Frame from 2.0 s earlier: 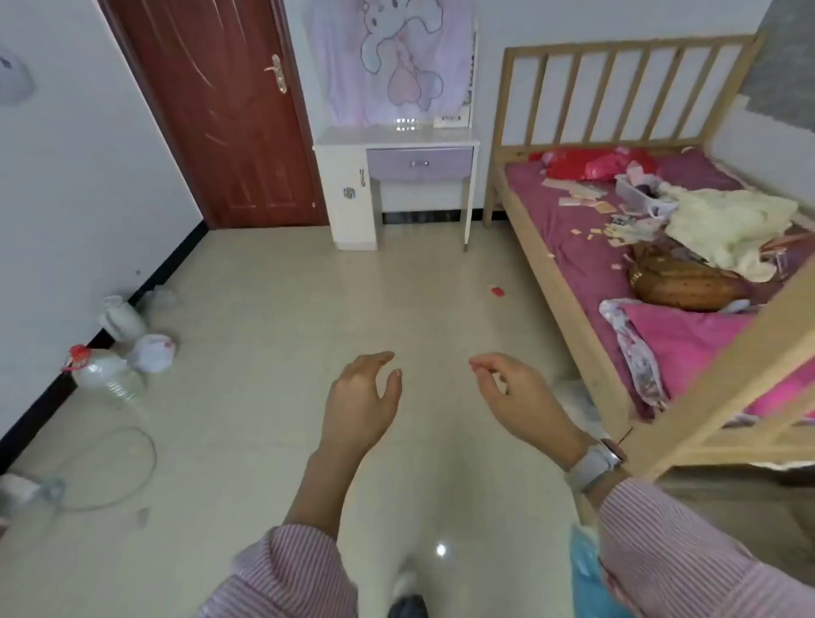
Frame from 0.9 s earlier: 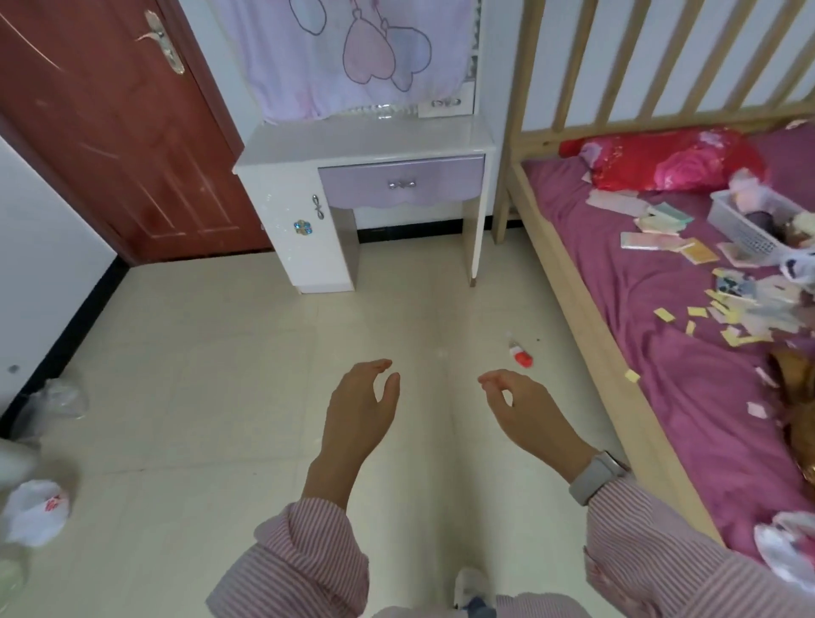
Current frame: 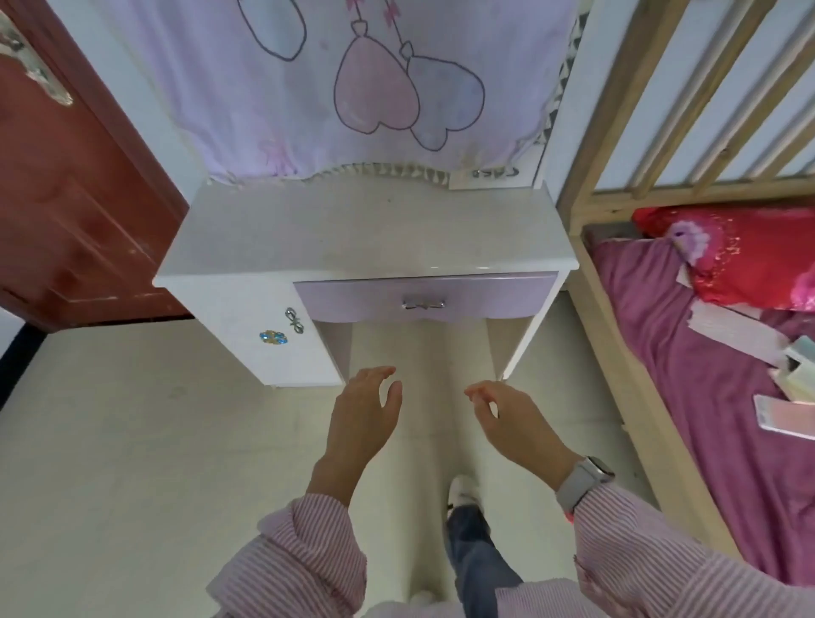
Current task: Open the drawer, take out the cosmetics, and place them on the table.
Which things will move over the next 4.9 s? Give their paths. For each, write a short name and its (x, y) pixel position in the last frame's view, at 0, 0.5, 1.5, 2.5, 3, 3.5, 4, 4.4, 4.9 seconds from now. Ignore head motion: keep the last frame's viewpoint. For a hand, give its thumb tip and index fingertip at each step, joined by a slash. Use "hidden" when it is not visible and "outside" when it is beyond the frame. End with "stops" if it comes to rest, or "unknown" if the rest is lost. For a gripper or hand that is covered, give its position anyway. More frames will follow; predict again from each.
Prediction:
lilac vanity drawer: (424, 299) (424, 299) (436, 317) (430, 325) (431, 338) (424, 355) stops
pale pink cosmetic tube: hidden hidden (369, 236) (369, 236) (369, 236) (374, 285) (371, 270) (322, 218) (315, 188)
beige foundation bottle with black cap: hidden hidden (412, 255) (412, 255) (412, 255) (416, 306) (412, 288) (375, 212) (336, 195)
left hand: (396, 381)/(392, 365) (387, 283)/(377, 261) (370, 284)/(366, 271) (377, 328)/(368, 328) (378, 345)/(368, 348) (380, 336)/(386, 322) (387, 320)/(381, 311) (329, 229)/(327, 227) (312, 196)/(306, 191)
right hand: (475, 392)/(464, 387) (439, 296)/(432, 289) (421, 343)/(426, 336) (447, 333)/(447, 322) (444, 348)/(445, 342) (427, 335)/(436, 334) (419, 319)/(424, 317) (383, 229)/(385, 226) (336, 185)/(343, 182)

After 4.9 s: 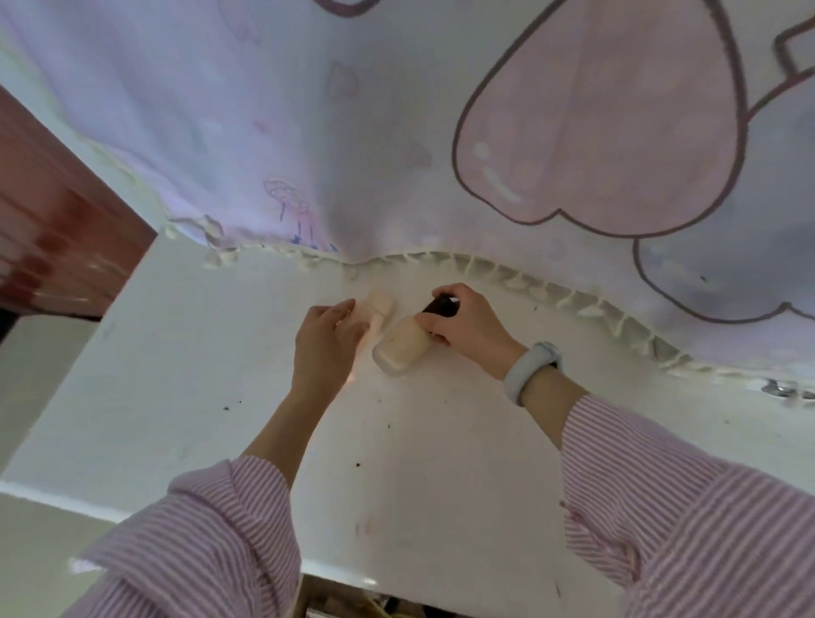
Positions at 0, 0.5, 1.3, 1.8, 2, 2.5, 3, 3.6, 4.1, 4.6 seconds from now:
pale pink cosmetic tube: (365, 325) (355, 308) (349, 318) stops
beige foundation bottle with black cap: (410, 339) (386, 324) stops
brown square foundation bottle: (461, 598) (461, 598) (461, 598) (472, 591) (471, 615) outside (433, 469) (455, 316) (444, 340) (444, 340)
dark rectangular case with white label: hidden hidden outside outside outside outside (505, 439) (492, 347) (477, 348) (477, 348)
left hand: (357, 320)/(348, 299) (347, 321)/(332, 294) outside outside/(444, 600) outside outside (450, 462)/(428, 420) (459, 326)/(443, 299) (541, 608)/(533, 569) outside
right hand: (412, 314)/(427, 296) (394, 331)/(398, 296) outside outside/(506, 614) outside outside (528, 422)/(521, 389) (517, 336)/(522, 319) (609, 550)/(580, 527) outside

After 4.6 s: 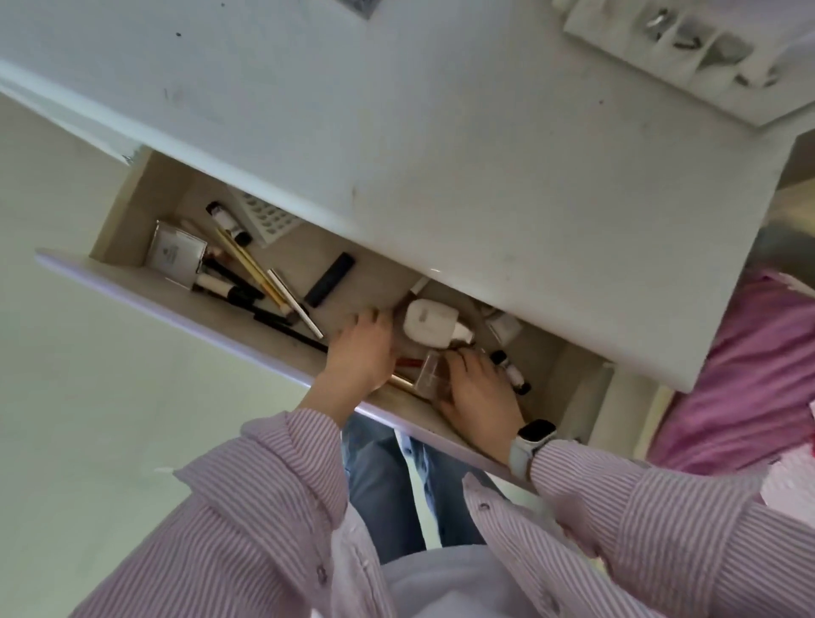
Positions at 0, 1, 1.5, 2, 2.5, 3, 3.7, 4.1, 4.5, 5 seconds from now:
bunch of gold, brown and red makeup pens: (405, 373) (424, 391) (426, 391) (398, 318) (418, 34) outside (426, 15) outside outside outside
small clear square makeup palette: (433, 376) (455, 375) (466, 382) (477, 294) (471, 80) (469, 38) (473, 44) (475, 30) stops
left hand: (395, 346)/(386, 310) (415, 384)/(413, 359) (412, 392)/(408, 384) (362, 325)/(379, 308) (397, 49)/(392, 53) outside (416, 104)/(425, 25) (430, 50)/outside (422, 301)/(430, 291) (437, 350)/(439, 300)
right hand: (436, 396)/(445, 359) (461, 373)/(461, 360) (472, 379)/(470, 362) (478, 288)/(476, 275) (494, 50)/(491, 32) (478, 44)/outside (479, 80)/(479, 37) (483, 76)/(487, 25) (508, 280)/(488, 265) (465, 399)/(506, 359)

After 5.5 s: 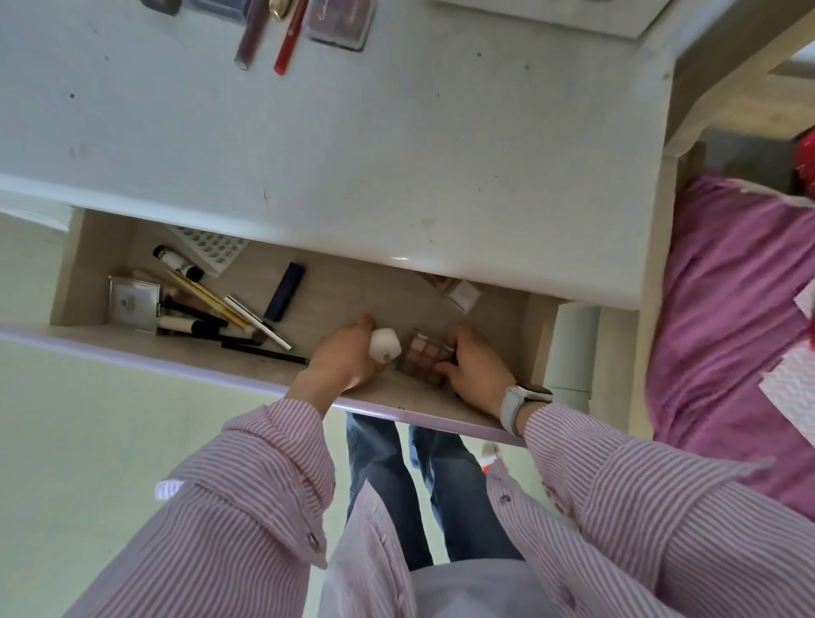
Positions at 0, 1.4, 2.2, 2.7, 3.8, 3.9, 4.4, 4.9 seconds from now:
white oval bottle: (381, 345) (376, 337) (314, 236) (389, 49) (402, 42) stops
pink blush compact: hidden (470, 379) (402, 204) (448, 59) (457, 46) stops
nine-pan eyeshadow palette: (427, 358) (486, 395) (437, 293) (446, 140) (509, 104) (513, 95) (519, 88) (519, 88)
small white vial with black cap: hidden hidden (491, 300) (489, 159) (554, 120) (556, 110) stops
left hand: (385, 359)/(371, 329) (382, 352)/(365, 319) (318, 221)/(304, 191) (389, 55)/(364, 20) (463, 183)/(468, 132) (479, 172)/(481, 120) (415, 232)/(419, 204) (157, 358)/(147, 336)
right hand: (440, 360)/(450, 342) (467, 363)/(483, 369) (411, 199)/(407, 205) (457, 53)/(461, 88) (542, 149)/(567, 100) (544, 135)/(571, 87) (524, 176)/(539, 132) (271, 323)/(267, 309)

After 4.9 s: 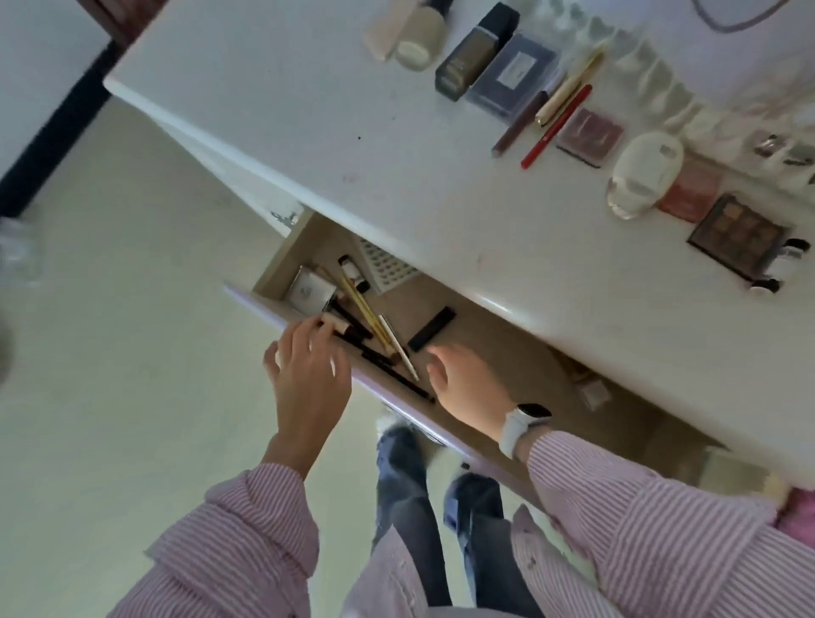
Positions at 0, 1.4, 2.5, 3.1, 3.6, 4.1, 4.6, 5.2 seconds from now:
silver square compact: (309, 292) hidden hidden hidden (284, 289) (277, 271) (267, 119) (326, 49)
peach makeup pencil with brown band: hidden hidden hidden (348, 318) (345, 315) (320, 200) (271, 53) (345, 2)
yellow makeup brush: (367, 312) (395, 318) (379, 361) (423, 351) (427, 348) (438, 235) (382, 105) (401, 18)
pair of thin black makeup pencils: (397, 376) (397, 376) (388, 375) (408, 356) (411, 352) (413, 239) (355, 123) (364, 45)
silver makeup pen: (399, 347) (438, 406) hidden hidden hidden (477, 353) (370, 210) (364, 128)
left hand: (333, 353)/(331, 332) (313, 290)/(344, 273) (339, 319)/(344, 307) (332, 315)/(335, 313) (343, 315)/(349, 304) (305, 212)/(304, 214) (257, 45)/(265, 86) outside
right hand: (428, 359)/(423, 343) (395, 336)/(397, 336) (392, 369)/(395, 377) (432, 363)/(428, 371) (431, 362)/(429, 369) (417, 253)/(411, 276) (348, 105)/(337, 111) (364, 13)/(370, 1)

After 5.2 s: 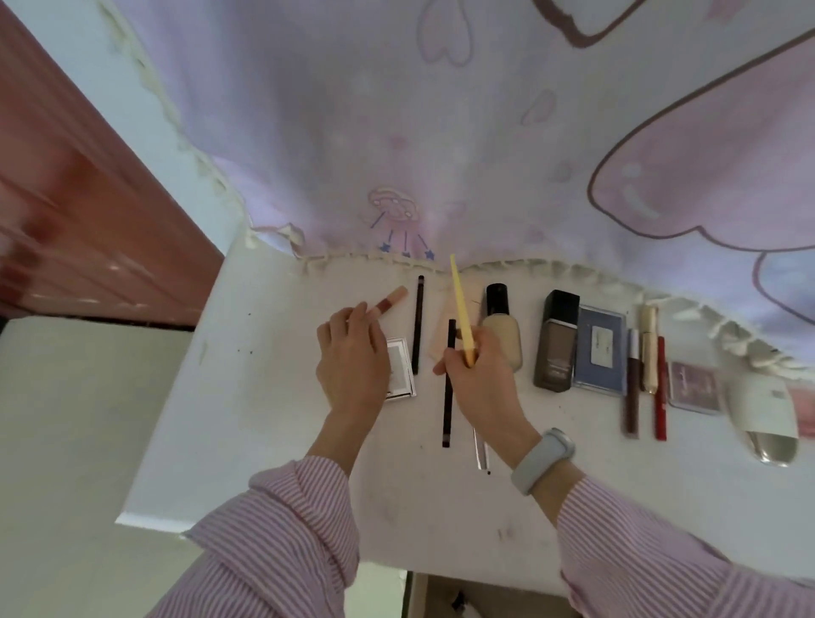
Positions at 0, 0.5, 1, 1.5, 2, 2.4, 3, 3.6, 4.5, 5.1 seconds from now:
silver square compact: (396, 370) (393, 372) (393, 381) (390, 358) (382, 352) stops
peach makeup pencil with brown band: (385, 306) (390, 313) (373, 314) (360, 308) stops
yellow makeup brush: (463, 319) (467, 283) (443, 315) (495, 287) (509, 333) (532, 320) (519, 336) stops
pair of thin black makeup pencils: (439, 357) (430, 320) (411, 321) (422, 324) stops
silver makeup pen: (481, 449) (459, 394) (443, 418) (446, 360) (438, 350) (433, 340) (426, 326) stops
black rectangular lipstick tube: (598, 615) (598, 615) (598, 615) (598, 615) (598, 615) (598, 615) (598, 615) (598, 615) outside outside
left hand: (369, 320)/(360, 303) (390, 359)/(374, 323) (408, 411)/(360, 335) (395, 390)/(365, 329) (446, 408)/(421, 343) (460, 394)/(432, 327) (472, 398)/(447, 353) outside/(503, 609) outside outside
right hand: (450, 345)/(454, 333) (453, 308)/(448, 296) (431, 351)/(415, 320) (458, 322)/(456, 294) (495, 354)/(494, 319) (523, 374)/(516, 340) (522, 411)/(508, 375) outside outside/(595, 604) outside/(581, 606)

